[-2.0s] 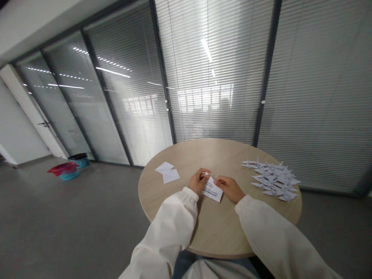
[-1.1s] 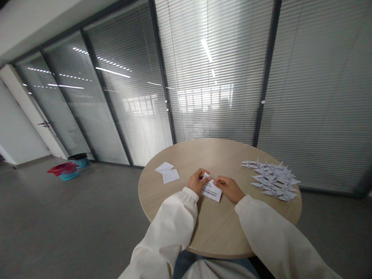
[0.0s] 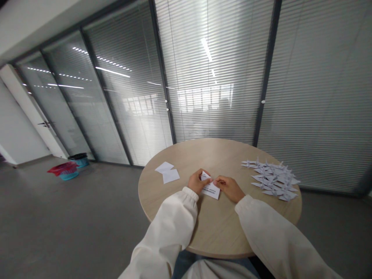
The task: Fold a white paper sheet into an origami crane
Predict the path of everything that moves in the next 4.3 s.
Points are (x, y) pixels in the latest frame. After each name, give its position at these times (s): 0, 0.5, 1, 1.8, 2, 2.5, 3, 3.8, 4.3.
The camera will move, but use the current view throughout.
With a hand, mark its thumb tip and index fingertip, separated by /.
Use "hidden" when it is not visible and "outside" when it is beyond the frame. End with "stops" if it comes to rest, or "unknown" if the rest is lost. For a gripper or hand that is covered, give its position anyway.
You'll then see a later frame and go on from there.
left hand: (212, 180)/(209, 177) (214, 182)/(211, 180) (213, 179)/(210, 179) (211, 175)/(208, 175) (210, 174)/(207, 174) (208, 173)/(206, 173) (206, 171)/(206, 172) (205, 172)/(204, 173) (211, 176)/(211, 179)
right hand: (214, 182)/(214, 186) (214, 184)/(214, 189) (213, 184)/(214, 189) (213, 184)/(214, 188) (213, 184)/(214, 189) (213, 184)/(214, 189) (213, 184)/(213, 189) (221, 173)/(221, 177) (219, 176)/(216, 178)

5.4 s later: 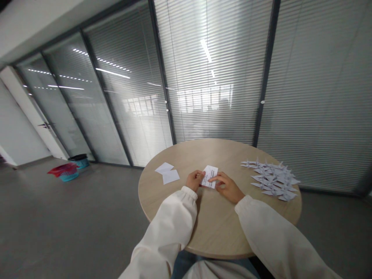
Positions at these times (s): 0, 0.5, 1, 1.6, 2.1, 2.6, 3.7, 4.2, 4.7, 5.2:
left hand: (207, 172)/(205, 176) (211, 177)/(208, 178) (214, 181)/(212, 180) (216, 185)/(214, 181) (216, 185)/(215, 181) (216, 187)/(216, 182) (216, 182)/(215, 186) (216, 183)/(216, 187) (217, 184)/(218, 190) (217, 187)/(214, 184)
right hand: (218, 187)/(208, 182) (214, 181)/(213, 181) (217, 178)/(217, 178) (216, 180)/(217, 179) (216, 179)/(219, 170) (216, 180)/(218, 171) (216, 179)/(217, 175) (216, 179)/(218, 177) (214, 182)/(214, 181) (216, 178)/(216, 178)

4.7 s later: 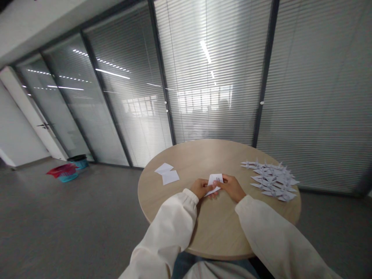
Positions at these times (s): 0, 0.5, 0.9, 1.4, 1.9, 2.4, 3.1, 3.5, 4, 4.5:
folded white paper with printed text: (215, 181) (216, 178) (215, 177) (216, 176) (219, 174) stops
left hand: (217, 185)/(218, 191) (217, 188)/(214, 185) (215, 182)/(210, 180) (214, 180)/(211, 179) (210, 175)/(207, 174) (208, 174)/(208, 174) (207, 172)/(207, 173) (206, 172)/(207, 173) (210, 175)/(209, 175) (210, 174)/(208, 176)
right hand: (214, 182)/(214, 182) (216, 179)/(216, 178) (217, 177)/(219, 180) (218, 176)/(220, 179) (221, 174)/(222, 177) stops

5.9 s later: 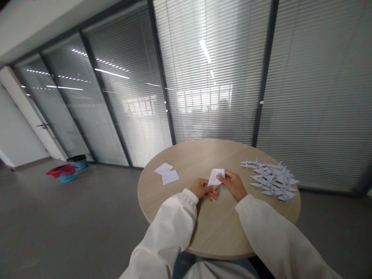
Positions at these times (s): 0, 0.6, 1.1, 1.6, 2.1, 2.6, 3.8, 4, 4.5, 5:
right hand: (218, 176)/(217, 175) (216, 178)/(215, 176) (216, 179)/(215, 177) (215, 180)/(214, 180) (216, 180)/(214, 181) (215, 180)/(216, 183) (217, 178)/(216, 181) (217, 178)/(219, 182) (216, 179)/(218, 184) (216, 181)/(219, 186)

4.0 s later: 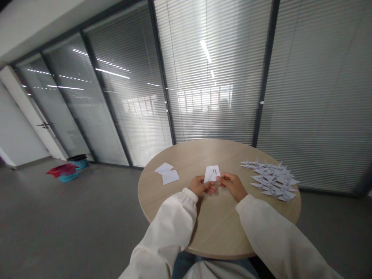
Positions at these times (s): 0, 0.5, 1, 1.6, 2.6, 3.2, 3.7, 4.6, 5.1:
left hand: (217, 183)/(215, 185) (216, 183)/(215, 186) (217, 184)/(215, 187) (217, 183)/(215, 186) (218, 184)/(216, 188) (218, 185)/(217, 189) (214, 177)/(211, 180) (210, 174)/(206, 178) (207, 172)/(204, 176)

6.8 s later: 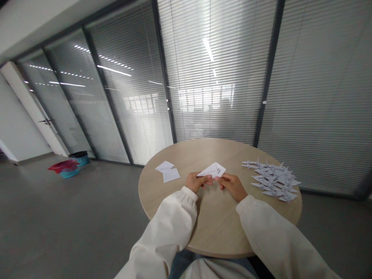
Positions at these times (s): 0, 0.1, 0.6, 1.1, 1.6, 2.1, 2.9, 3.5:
right hand: (217, 178)/(219, 185) (217, 178)/(219, 185) (216, 179)/(220, 187) (215, 181)/(218, 189) (215, 182)/(219, 192) (217, 177)/(216, 176) (213, 184)/(214, 188) (216, 180)/(216, 182)

